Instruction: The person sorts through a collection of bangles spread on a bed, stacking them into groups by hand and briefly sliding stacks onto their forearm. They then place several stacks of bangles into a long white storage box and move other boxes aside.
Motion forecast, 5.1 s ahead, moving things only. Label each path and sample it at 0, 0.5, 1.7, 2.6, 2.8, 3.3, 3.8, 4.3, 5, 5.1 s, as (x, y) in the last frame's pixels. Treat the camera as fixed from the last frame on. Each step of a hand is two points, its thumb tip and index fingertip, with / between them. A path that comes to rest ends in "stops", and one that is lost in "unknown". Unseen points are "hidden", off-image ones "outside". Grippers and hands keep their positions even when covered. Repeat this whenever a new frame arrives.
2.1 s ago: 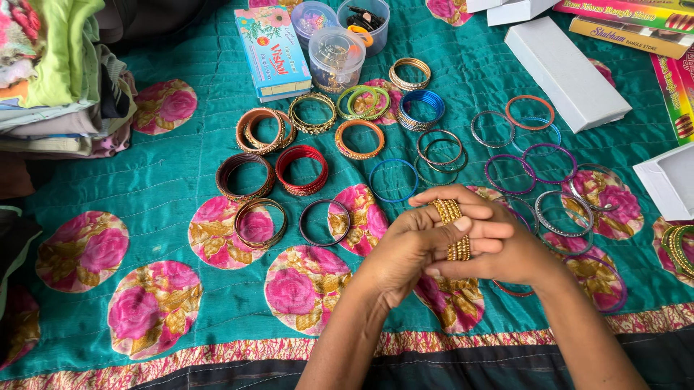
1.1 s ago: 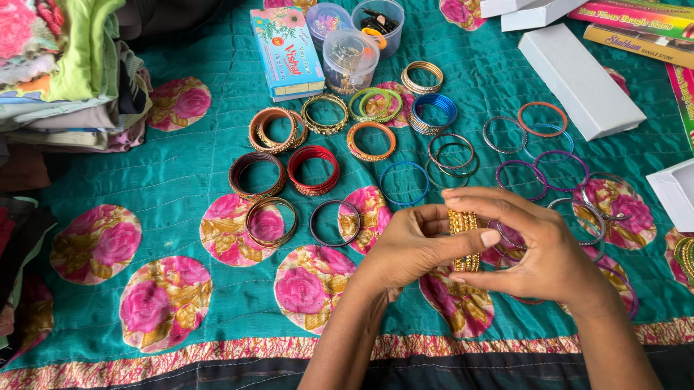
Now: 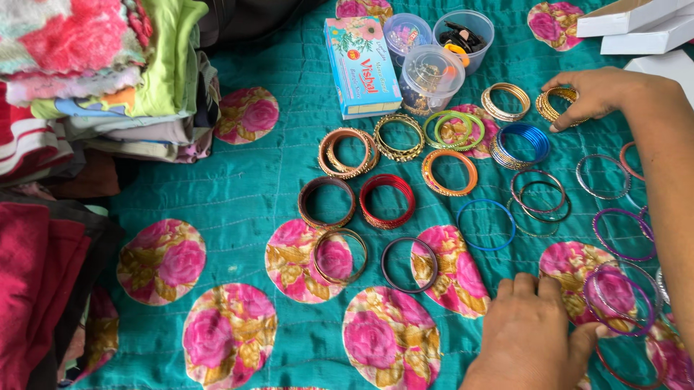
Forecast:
silver beaded bangle: (693, 293) (693, 293) (691, 289) (664, 198) (605, 206) (602, 204) (598, 214) (572, 255) (599, 299) (601, 293)
thin silver beaded bangle: (603, 177) (603, 177) (603, 177) (603, 177) (603, 177) (603, 177) (600, 216) (571, 260) (587, 295) (585, 289)
left hand: (601, 335)/(545, 287) (581, 311)/(546, 277) (574, 281)/(554, 271) (582, 284)/(559, 271) (583, 284)/(561, 272) (582, 280)/(557, 267) (577, 279)/(555, 268) (583, 264)/(537, 217) (599, 305)/(554, 241) (594, 299)/(535, 232)
right hand: (543, 140)/(538, 84) (626, 216)/(630, 205) (686, 245)/(689, 237) (646, 219)/(668, 211) (581, 225)/(599, 220) (589, 221)/(597, 213) (594, 232)/(597, 224) (589, 281)/(583, 269) (572, 336)/(586, 252) (577, 331)/(590, 247)

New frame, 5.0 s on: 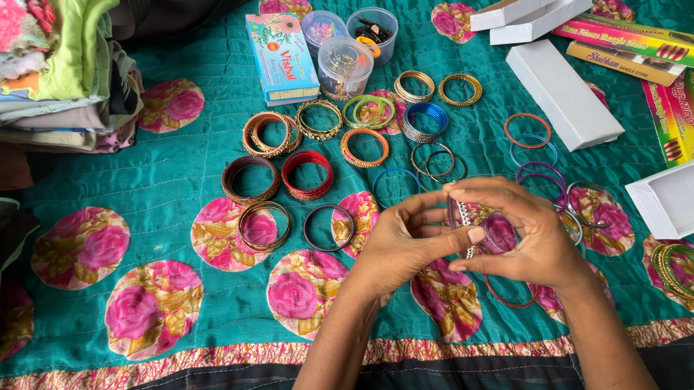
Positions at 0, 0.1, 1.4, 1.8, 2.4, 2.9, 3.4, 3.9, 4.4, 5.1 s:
silver beaded bangle: (466, 227) (470, 224) (478, 129) stops
thin silver beaded bangle: (455, 224) (457, 221) (480, 130) stops
purple bangle: (541, 190) (541, 190) (541, 190) (541, 190) (558, 193) (448, 214) (446, 218) (478, 233) (452, 227) (463, 238)
purple bangle: (540, 181) (540, 181) (540, 181) (540, 181) (539, 186) (447, 218) (442, 215) (445, 231) (427, 223) (439, 229)
purple bangle: (502, 240) (502, 240) (502, 240) (502, 240) (502, 240) (502, 240) (522, 264) (480, 239) (430, 224) (442, 230)
purple bangle: (584, 297) (584, 297) (584, 297) (584, 297) (584, 297) (584, 297) (584, 297) (584, 297) (582, 299) (484, 242)
thin shiny maroon bangle: (433, 159) (433, 159) (458, 200) (497, 221) stops
thin black bangle: (446, 169) (446, 169) (457, 201) (489, 218) stops
left hand: (470, 235)/(449, 196) (469, 232)/(436, 191) (442, 208)/(442, 208) (447, 217)/(444, 214) (452, 222)/(449, 221) (455, 214)/(459, 204) (450, 216)/(455, 208) (455, 207)/(469, 215) (438, 207)/(436, 195) (446, 205)/(459, 210)
right hand: (460, 268)/(459, 194) (465, 264)/(464, 191) (457, 223)/(464, 209) (540, 211)/(545, 203) (523, 200)/(532, 192) (488, 235)/(488, 220) (520, 249)/(528, 235) (497, 251)/(503, 237) (546, 303)/(566, 296) (495, 262)/(495, 245)

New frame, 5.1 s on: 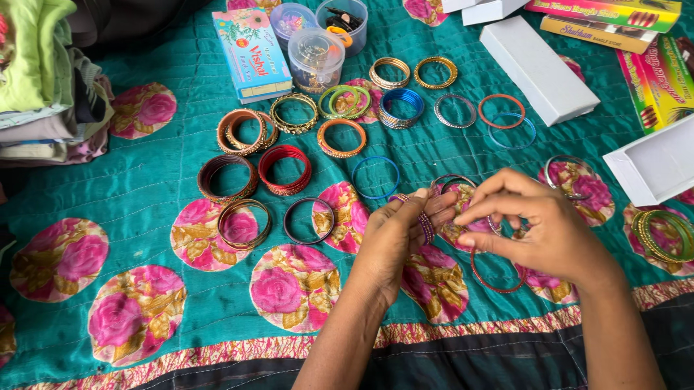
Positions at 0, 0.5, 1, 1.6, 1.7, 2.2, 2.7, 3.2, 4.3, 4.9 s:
thin silver beaded bangle: (512, 227) (512, 227) (512, 227) (527, 203) (527, 201) (511, 154) (452, 108) stops
purple bangle: (415, 213) (400, 204) (397, 204) (402, 204) (404, 206) (408, 208) (402, 204) (418, 219) (437, 223) (435, 209)
purple bangle: (419, 213) (402, 204) (399, 204) (404, 204) (406, 206) (410, 208) (404, 204) (420, 219) (440, 223) (438, 209)
purple bangle: (421, 213) (404, 204) (401, 204) (406, 204) (407, 206) (412, 208) (405, 203) (421, 219) (443, 223) (440, 209)
purple bangle: (461, 222) (406, 204) (403, 204) (408, 204) (409, 206) (414, 208) (407, 203) (423, 219) (446, 222) (442, 209)
thin shiny maroon bangle: (455, 195) (461, 197) (533, 164) (505, 154) stops
left hand: (422, 188)/(437, 193) (406, 188)/(417, 177) (404, 187)/(413, 176) (410, 189)/(421, 180) (413, 191)/(423, 182) (415, 193)/(428, 185) (409, 189)/(423, 179) (429, 196)/(450, 210) (445, 226)/(441, 197) (435, 198)/(388, 178)
right hand: (475, 242)/(475, 224) (476, 222)/(474, 211) (549, 173)/(558, 174) (533, 195)/(542, 187) (523, 200)/(532, 192) (521, 179)/(525, 172) (455, 123)/(458, 116) (444, 218)/(399, 179) (427, 266)/(418, 186) (438, 249)/(435, 172)

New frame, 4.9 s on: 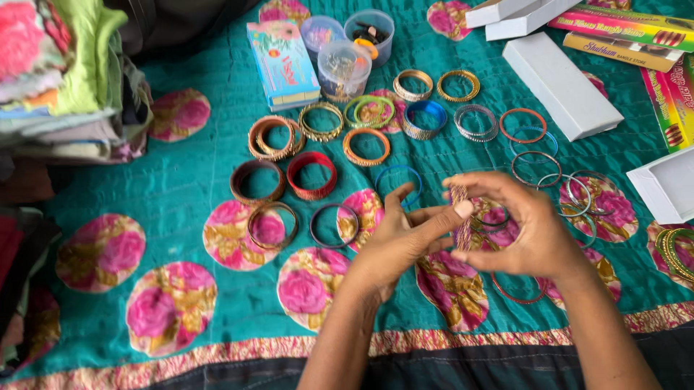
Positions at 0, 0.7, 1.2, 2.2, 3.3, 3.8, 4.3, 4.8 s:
purple bangle: (460, 219) (442, 158) stops
purple bangle: (462, 219) (442, 157) stops
purple bangle: (464, 219) (442, 156) stops
purple bangle: (466, 219) (442, 155) stops
thin blue bangle: (399, 186) (399, 186) (456, 181) (449, 225) (449, 225) (453, 227) (433, 224) (439, 225)
thin red bangle: (518, 276) (518, 276) (518, 276) (518, 276) (516, 239) (498, 206) (452, 224) (447, 230)
thin silvery white bangle: (565, 195) (565, 195) (565, 195) (493, 226) (462, 223) (468, 225) (445, 222) (451, 225)
left hand: (463, 207)/(412, 187) (379, 180)/(389, 181) (387, 183)/(395, 182) (451, 223)/(466, 207) (436, 200)/(458, 201) (439, 197)/(463, 201) (441, 204)/(453, 202) (438, 202)/(456, 201)
right hand: (462, 257)/(461, 183) (443, 167)/(464, 124) (473, 204)/(470, 192) (499, 246)/(494, 237) (533, 227)/(537, 220) (512, 241)/(519, 231) (484, 246)/(482, 234) (527, 191)/(529, 185)

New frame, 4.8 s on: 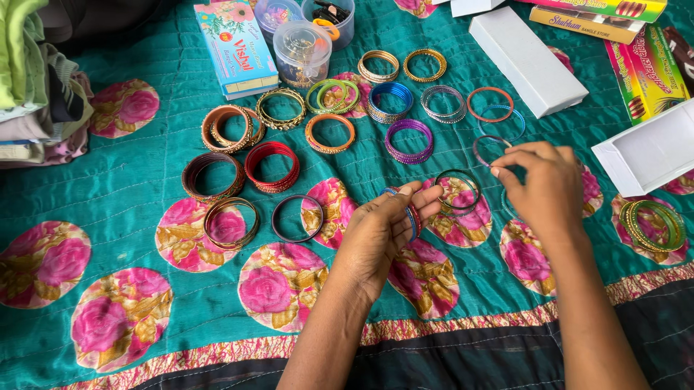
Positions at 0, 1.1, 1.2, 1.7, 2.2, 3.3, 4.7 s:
thin red bangle: (413, 217) (410, 207) (408, 209) (413, 216) (412, 214) (399, 216) (411, 198)
thin silvery white bangle: (409, 212) (406, 207) (404, 209) (410, 216) (408, 215) (395, 217) (406, 199)
thin shiny maroon bangle: (493, 152) (412, 202) (410, 205) (416, 214) (413, 212) (398, 213) (408, 195)
thin green bangle: (455, 196) (455, 196) (455, 196) (455, 196) (455, 196) (452, 194) (434, 200)
thin green bangle: (527, 204) (527, 204) (527, 204) (527, 204) (518, 199) (450, 191) (434, 199)
left hand: (403, 188)/(422, 186) (386, 171)/(425, 177) (387, 176)/(422, 180) (395, 179)/(418, 184) (394, 177)/(417, 184) (386, 180)/(406, 181) (432, 202)/(442, 193)
right hand: (495, 171)/(498, 165) (488, 196)/(487, 187) (556, 170)/(569, 161) (535, 188)/(549, 181) (508, 223)/(517, 214) (456, 224)/(456, 209) (446, 237)/(437, 220)

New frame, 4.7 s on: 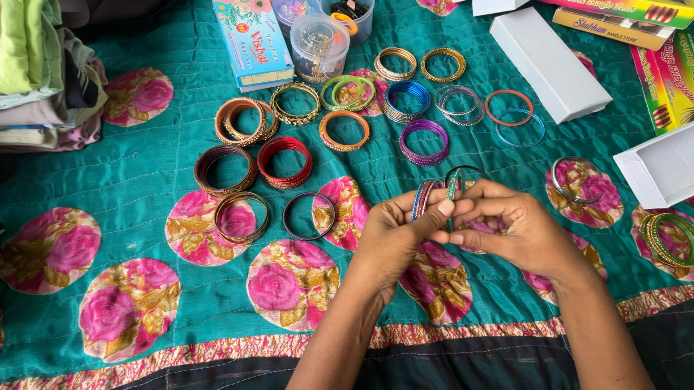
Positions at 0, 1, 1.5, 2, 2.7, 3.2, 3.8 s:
thin blue bangle: (419, 203) (419, 211) (417, 211) (415, 211) (415, 212) (440, 235) (482, 275)
thin green bangle: (450, 204) (456, 196) (453, 198) (448, 199) (450, 202) (502, 166) (379, 184)
thin green bangle: (453, 204) (460, 196) (461, 197) (457, 198) (459, 201) (508, 166) (379, 182)
left hand: (447, 206)/(458, 196) (453, 216)/(458, 203) (451, 217)/(456, 204) (446, 217)/(450, 204) (444, 208)/(450, 204) (523, 277)/(519, 309) (513, 271)/(531, 328)
right hand: (459, 241)/(451, 223) (451, 234)/(452, 168) (451, 235)/(452, 173) (446, 239)/(447, 174) (449, 238)/(447, 175) (479, 184)/(515, 135) (376, 212)/(373, 158)

